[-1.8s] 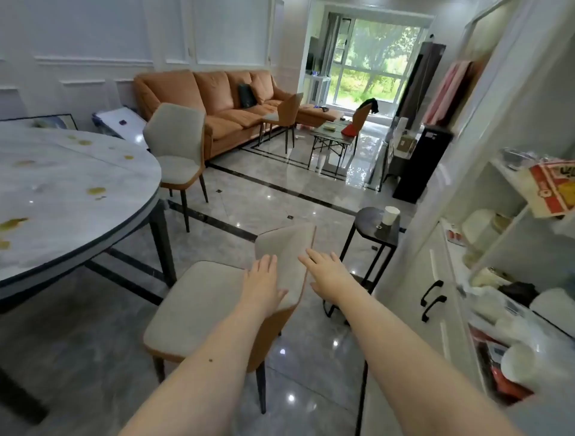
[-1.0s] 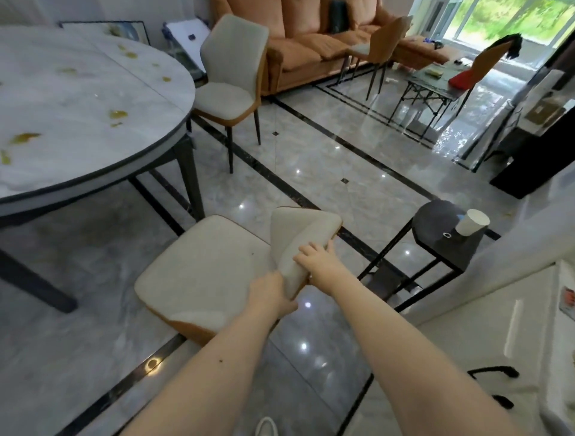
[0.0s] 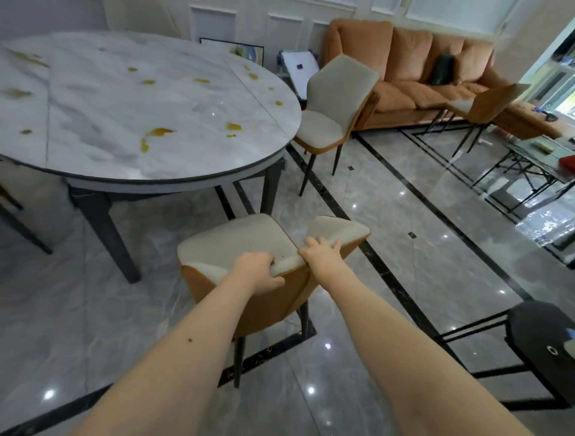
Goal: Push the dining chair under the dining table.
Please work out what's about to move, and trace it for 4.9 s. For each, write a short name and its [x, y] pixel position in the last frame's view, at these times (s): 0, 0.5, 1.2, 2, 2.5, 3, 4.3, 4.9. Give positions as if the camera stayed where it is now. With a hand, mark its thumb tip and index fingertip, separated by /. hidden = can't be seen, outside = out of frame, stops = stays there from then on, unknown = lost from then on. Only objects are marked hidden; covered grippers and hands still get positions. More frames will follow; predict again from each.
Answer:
grey and orange dining chair: [265, 270] [259, 249] [235, 239] [281, 196] stops
left hand: [285, 276]/[272, 268] [269, 241]/[258, 236] [229, 238]/[224, 225] [362, 177]/[355, 173] [377, 138]/[372, 137] [396, 114]/[392, 114] [356, 65]/[352, 67] [354, 70]/[351, 74]
right hand: [310, 265]/[300, 253] [297, 237]/[282, 223] [265, 229]/[253, 217] [373, 179]/[364, 164] [391, 141]/[383, 133] [409, 115]/[406, 109] [365, 57]/[359, 56] [350, 63]/[344, 64]

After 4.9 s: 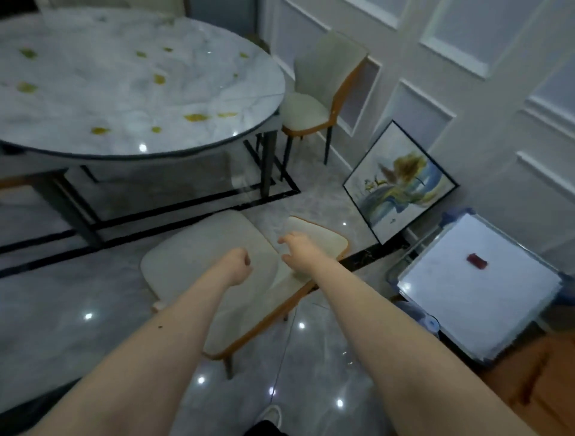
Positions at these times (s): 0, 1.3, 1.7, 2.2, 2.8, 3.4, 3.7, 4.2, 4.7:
grey and orange dining chair: [238, 283] [242, 280] [226, 265] [203, 239] [196, 202] [196, 199] [192, 218] stops
left hand: [251, 264]/[245, 262] [253, 309]/[249, 276] [217, 283]/[217, 248] [170, 246]/[172, 225] [164, 178]/[162, 161] [200, 165]/[196, 153] [257, 147]/[257, 142] [351, 132]/[348, 131] [357, 106]/[355, 106]
right hand: [283, 253]/[279, 238] [284, 291]/[281, 271] [252, 266]/[253, 247] [219, 237]/[213, 222] [204, 175]/[199, 161] [221, 163]/[214, 147] [287, 153]/[283, 135] [371, 135]/[371, 122] [375, 109]/[373, 99]

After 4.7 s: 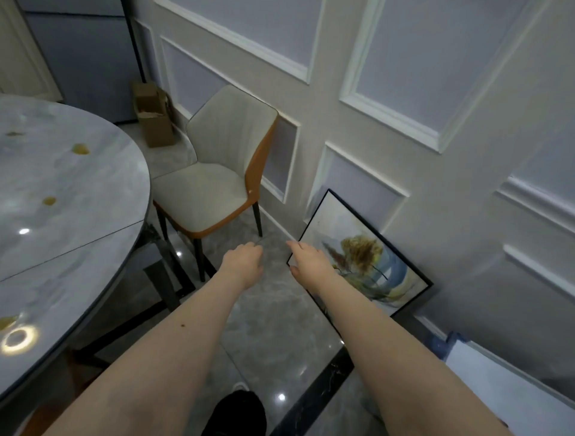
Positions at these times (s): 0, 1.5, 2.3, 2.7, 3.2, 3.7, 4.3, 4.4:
grey and orange dining chair: [216, 175] [220, 155] [221, 168] [213, 175] [192, 183] [179, 183] [184, 172] [184, 172]
left hand: [261, 261]/[258, 253] [264, 128]/[259, 125] [264, 138]/[256, 133] [249, 148]/[244, 142] [217, 168]/[211, 163] [207, 168]/[200, 164] [213, 132]/[202, 135] [206, 115]/[197, 117]
right hand: [294, 261]/[288, 237] [270, 108]/[267, 102] [262, 113]/[260, 99] [253, 123]/[252, 108] [221, 133]/[224, 117] [207, 135]/[211, 117] [226, 117]/[219, 116] [228, 113]/[220, 110]

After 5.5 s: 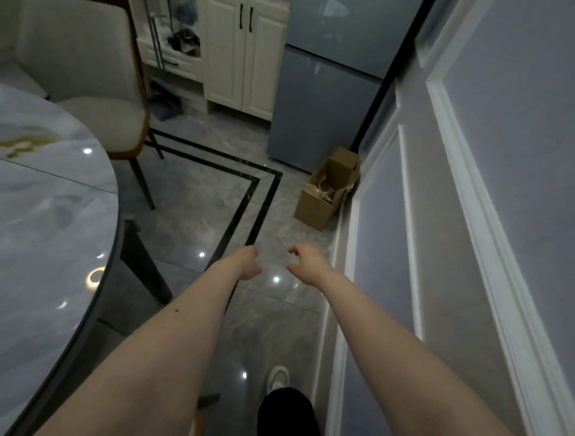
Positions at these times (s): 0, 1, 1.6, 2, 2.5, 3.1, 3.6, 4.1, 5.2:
grey and orange dining chair: [90, 90] [90, 90] [90, 90] [90, 90] [82, 78] [86, 100] [92, 103] [91, 102] [65, 132]
left hand: [262, 267]/[254, 251] [245, 101]/[238, 98] [206, 50]/[202, 52] [144, 17]/[143, 19] outside [97, 9]/[91, 20] [95, 13]/[89, 21] [90, 10]/[91, 16] [65, 31]/[61, 37]
right hand: [287, 263]/[291, 247] [259, 101]/[258, 99] [221, 50]/[220, 51] [169, 22]/[168, 23] outside outside [74, 3]/[65, 6] [74, 9]/[70, 11] [48, 29]/[41, 31]

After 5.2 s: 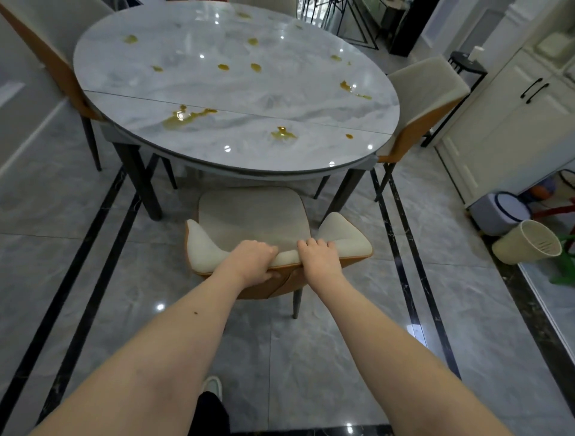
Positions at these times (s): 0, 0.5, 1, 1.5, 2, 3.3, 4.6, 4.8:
grey and orange dining chair: [270, 250] [258, 233] [256, 230] [256, 230] [255, 231] [260, 234] [259, 233] [251, 232]
left hand: [281, 269]/[274, 252] [247, 218]/[242, 203] [241, 215]/[224, 200] [243, 216]/[229, 201] [243, 217]/[237, 199] [248, 223]/[241, 208] [259, 222]/[241, 213] [288, 219]/[274, 212]
right hand: [305, 260]/[301, 244] [264, 221]/[265, 201] [290, 225]/[281, 203] [300, 229]/[284, 203] [301, 231]/[288, 209] [305, 234]/[292, 217] [303, 232]/[294, 209] [314, 228]/[311, 203]

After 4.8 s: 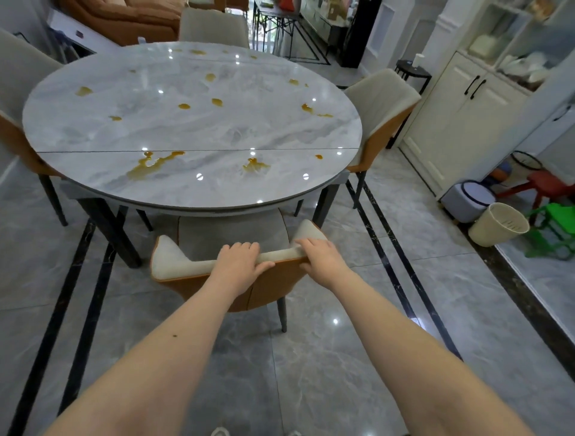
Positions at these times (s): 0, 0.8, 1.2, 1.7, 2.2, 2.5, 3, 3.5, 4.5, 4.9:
grey and orange dining chair: [377, 121] [377, 121] [377, 121] [377, 121] [377, 121] [377, 121] [377, 109] [373, 117] [367, 121] [363, 117]
grey and orange dining chair: [238, 265] [444, 56] stops
left hand: [275, 258]/[260, 252] [433, 204]/[426, 199] [441, 163]/[435, 162] [458, 126]/[453, 125] [449, 82]/[445, 80] [422, 79]/[413, 77] [408, 89]/[393, 88] [410, 96]/[400, 96] [404, 96]/[401, 100] [398, 91]/[394, 95]
right hand: [302, 261]/[295, 236] [463, 221]/[465, 202] [465, 175]/[465, 162] [474, 133]/[474, 124] [466, 96]/[462, 88] [438, 82]/[432, 75] [404, 77]/[395, 71] [398, 81]/[390, 81] [394, 85]/[389, 85] [387, 81]/[381, 81]

